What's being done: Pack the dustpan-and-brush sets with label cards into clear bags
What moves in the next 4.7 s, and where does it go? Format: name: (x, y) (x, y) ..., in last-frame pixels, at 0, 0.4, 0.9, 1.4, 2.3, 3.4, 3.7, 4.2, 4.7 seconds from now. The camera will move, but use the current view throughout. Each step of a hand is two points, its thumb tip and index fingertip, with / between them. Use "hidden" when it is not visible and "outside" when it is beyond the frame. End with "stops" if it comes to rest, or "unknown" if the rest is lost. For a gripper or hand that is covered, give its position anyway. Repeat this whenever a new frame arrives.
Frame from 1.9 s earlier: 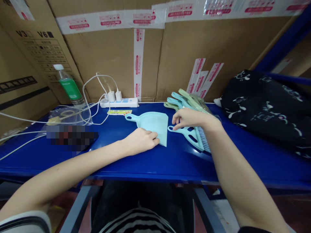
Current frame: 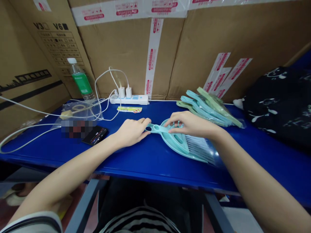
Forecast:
light blue hand brush: (184, 141) (180, 141) (179, 136) (179, 134) (179, 135) (179, 134) (179, 134) (178, 137) (176, 138)
bagged green dustpan set: (217, 106) (217, 106) (225, 111) (228, 108) (223, 100) (221, 104) (222, 105) (210, 102) (210, 102)
bagged blue dustpan set: (208, 108) (208, 108) (192, 97) (195, 98) (224, 117) (227, 112) (228, 113) (210, 112) (210, 112)
left hand: (148, 131)/(147, 125) (149, 131)/(148, 125) (149, 132)/(155, 126) (150, 132)/(154, 127) (150, 132)/(154, 126) (150, 133)/(154, 126) (150, 132)/(154, 126) (149, 132)/(153, 126) (152, 126)/(153, 126)
right hand: (165, 132)/(162, 131) (159, 128)/(161, 129) (184, 102)/(182, 99) (193, 105)/(195, 94) (192, 103)/(182, 105) (187, 102)/(179, 94) (186, 101)/(177, 95) (166, 133)/(160, 119) (164, 139)/(156, 122)

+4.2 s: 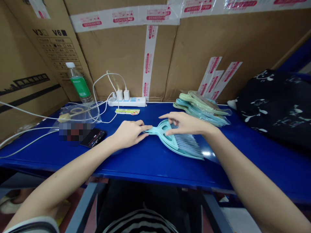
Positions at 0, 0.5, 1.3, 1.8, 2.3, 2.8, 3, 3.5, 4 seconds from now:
light blue dustpan: (176, 140) (174, 141) (171, 143) (172, 144) (170, 146) (171, 147) (170, 148) (165, 143) (160, 145)
light blue hand brush: (175, 138) (173, 139) (170, 140) (169, 141) (169, 142) (169, 143) (168, 144) (162, 140) (158, 141)
left hand: (147, 134)/(151, 128) (149, 127)/(150, 128) (149, 130)/(149, 132) (149, 132)/(148, 133) (152, 133)/(150, 136) (152, 133)/(150, 136) (152, 134)/(149, 137) (143, 130)/(142, 134) (139, 116)/(139, 120)
right hand: (163, 135)/(157, 120) (161, 140)/(153, 124) (158, 142)/(151, 124) (157, 143)/(150, 121) (157, 145)/(150, 123) (157, 144)/(150, 122) (157, 145)/(150, 123) (156, 134)/(152, 123) (153, 134)/(150, 123)

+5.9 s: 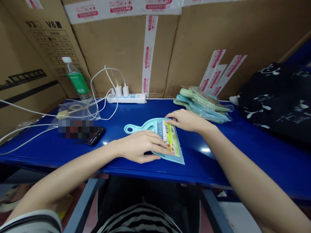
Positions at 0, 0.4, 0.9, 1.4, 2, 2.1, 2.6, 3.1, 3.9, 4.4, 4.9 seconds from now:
left hand: (161, 158)/(173, 158) (161, 159)/(168, 158) (161, 153)/(164, 153) (161, 152)/(165, 149) (162, 154)/(166, 151) (163, 154)/(168, 150) (163, 157)/(172, 156) (162, 155)/(175, 157) (164, 156)/(176, 158) (131, 123)/(133, 121) (109, 117)/(107, 117)
right hand: (165, 121)/(163, 121) (167, 119)/(164, 122) (169, 115)/(167, 120) (165, 118)/(165, 119) (162, 120)/(163, 118) (162, 121)/(163, 118) (163, 120)/(163, 118) (163, 120)/(163, 118) (162, 121)/(163, 118) (162, 121)/(163, 118) (163, 117)/(161, 119)

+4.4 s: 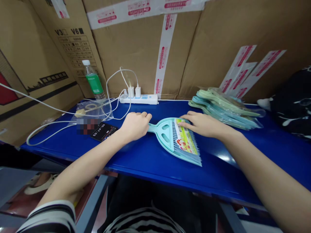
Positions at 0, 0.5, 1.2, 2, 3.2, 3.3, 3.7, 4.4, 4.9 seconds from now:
light blue dustpan: (175, 138) (175, 138) (177, 137) (190, 133) (189, 136) (183, 132) (179, 136) (178, 136) (177, 137)
light blue hand brush: (172, 135) (171, 136) (176, 133) (189, 129) (186, 132) (182, 128) (179, 131) (177, 133) (175, 134)
yellow label card: (186, 137) (185, 137) (183, 135) (195, 131) (192, 134) (188, 132) (183, 135) (184, 135) (180, 135)
clear plastic bag: (93, 111) (91, 111) (109, 122) (142, 125) (148, 121) (149, 120) (151, 121) (151, 133) (151, 132)
left hand: (144, 123)/(145, 121) (122, 116)/(120, 116) (138, 124)/(137, 128) (162, 149)/(172, 150) (170, 146)/(167, 149) (170, 147)/(170, 150) (168, 143)/(171, 145) (132, 121)/(135, 123) (140, 119)/(138, 123)
right hand: (177, 123)/(177, 120) (178, 118)/(175, 121) (180, 116)/(178, 121) (193, 110)/(194, 116) (190, 113)/(193, 120) (188, 113)/(191, 119) (183, 116)/(186, 122) stops

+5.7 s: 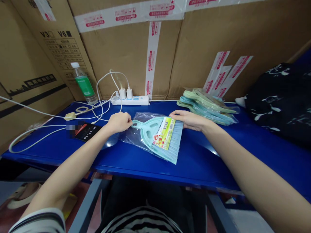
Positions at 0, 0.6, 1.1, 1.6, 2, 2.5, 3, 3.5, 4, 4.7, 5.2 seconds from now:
light blue dustpan: (158, 134) (158, 131) (158, 131) (158, 131) (158, 131) (157, 128) (156, 128) (155, 127) (154, 125) stops
light blue hand brush: (155, 131) (155, 129) (156, 129) (156, 129) (156, 129) (155, 126) (154, 126) (153, 125) (151, 124) stops
yellow label card: (165, 133) (164, 131) (165, 131) (168, 132) (168, 132) (166, 128) (165, 128) (167, 127) (168, 127) (161, 125) (162, 126)
clear plastic bag: (141, 132) (144, 131) (144, 130) (144, 130) (144, 130) (146, 129) (149, 130) (153, 129) (158, 129) (160, 129) (162, 129)
left hand: (128, 123)/(128, 128) (128, 122)/(126, 127) (128, 122)/(126, 127) (128, 122)/(126, 127) (127, 122)/(125, 126) (127, 122)/(124, 127) (126, 122)/(124, 126) (126, 121)/(123, 124) (124, 119)/(121, 122) stops
right hand: (167, 116)/(168, 118) (165, 121)/(167, 116) (165, 118)/(165, 118) (169, 120)/(167, 112) (167, 128)/(165, 118) (170, 119)/(170, 111) (169, 121)/(168, 107) (170, 121)/(165, 107) (172, 121)/(167, 108) (172, 124)/(167, 108) (171, 122)/(167, 111)

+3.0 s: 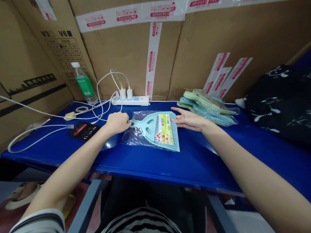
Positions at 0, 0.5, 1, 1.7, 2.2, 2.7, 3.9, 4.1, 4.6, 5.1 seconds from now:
clear plastic bag: (149, 130) (153, 129) (159, 129) (160, 129) (162, 129) stops
left hand: (127, 122)/(124, 126) (126, 121)/(124, 125) (124, 119)/(122, 122) (123, 118)/(121, 121) stops
right hand: (169, 121)/(168, 108) (170, 122)/(165, 108) (172, 122)/(167, 108) (173, 125)/(167, 109) (171, 123)/(167, 111) (174, 125)/(167, 110) (168, 117)/(168, 118) (170, 117)/(170, 118) (169, 121)/(164, 120) (169, 119)/(163, 121)

